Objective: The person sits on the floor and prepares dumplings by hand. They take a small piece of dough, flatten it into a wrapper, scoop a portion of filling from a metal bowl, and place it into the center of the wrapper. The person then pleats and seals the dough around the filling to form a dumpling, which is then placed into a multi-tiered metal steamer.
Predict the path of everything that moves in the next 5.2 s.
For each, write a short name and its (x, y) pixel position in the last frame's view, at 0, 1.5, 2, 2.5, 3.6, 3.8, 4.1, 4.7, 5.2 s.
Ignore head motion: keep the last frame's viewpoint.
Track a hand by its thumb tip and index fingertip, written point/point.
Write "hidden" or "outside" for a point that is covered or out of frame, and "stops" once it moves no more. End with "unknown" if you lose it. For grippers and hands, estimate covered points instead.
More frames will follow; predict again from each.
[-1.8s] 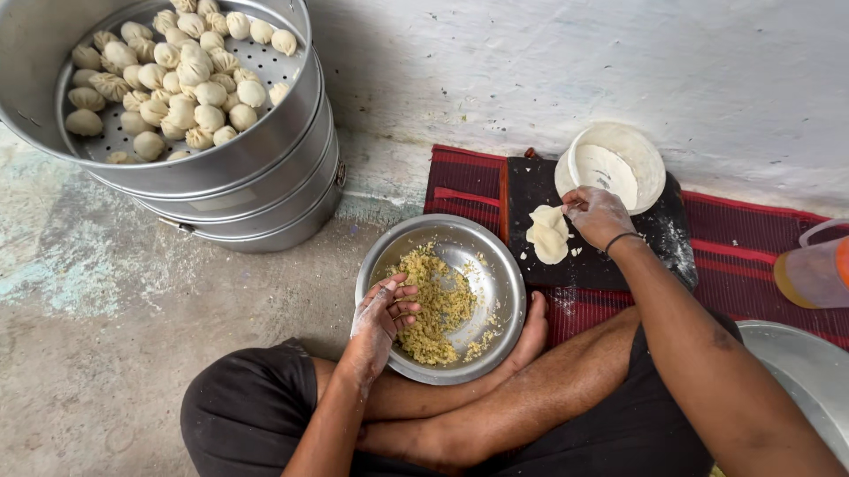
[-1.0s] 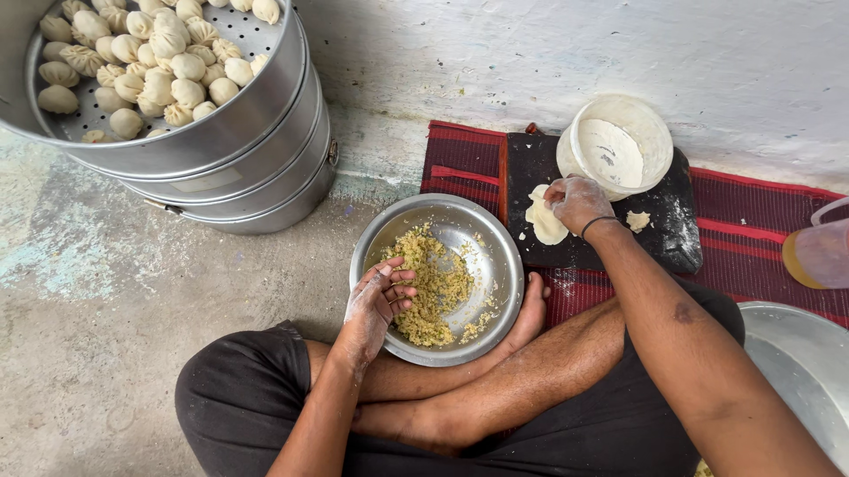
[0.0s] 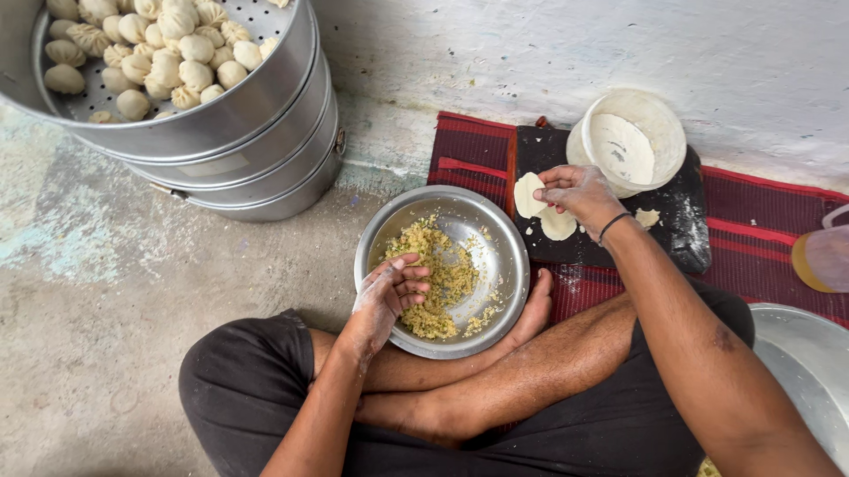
round dough dumpling wrapper: (529, 195) (419, 278) (418, 274) (411, 273) (414, 279) (415, 275) (422, 280) stops
left hand: (399, 262)/(417, 256) (418, 288)/(424, 267) (416, 271)/(424, 258) (411, 270)/(415, 258) (421, 276)/(418, 259) (421, 274)/(419, 259) (421, 273)/(426, 263) (423, 274)/(431, 268) (423, 277)/(428, 269)
right hand: (537, 191)/(535, 181) (426, 278)/(418, 259) (427, 270)/(422, 263) (457, 263)/(457, 257) (432, 274)/(427, 259) (430, 274)/(425, 261) (435, 271)/(433, 268) (433, 276)/(432, 269) (429, 279)/(432, 274)

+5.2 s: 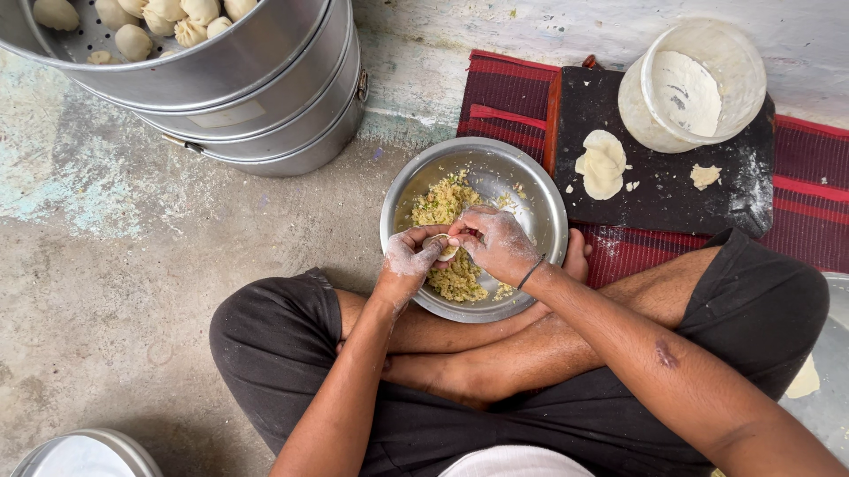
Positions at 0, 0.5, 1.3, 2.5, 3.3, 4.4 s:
round dough dumpling wrapper: (443, 246) (444, 242) (448, 239) (447, 230) (445, 233) (431, 250)
left hand: (445, 238)/(450, 229) (440, 236)/(445, 225) (437, 235)/(433, 212) (446, 241)/(449, 219) (434, 226)/(449, 222) (425, 216)/(443, 254)
right hand: (451, 240)/(454, 235) (456, 237)/(456, 235) (456, 234)/(458, 232) (459, 228)/(459, 222) (454, 227)/(454, 221) (446, 220)/(459, 236)

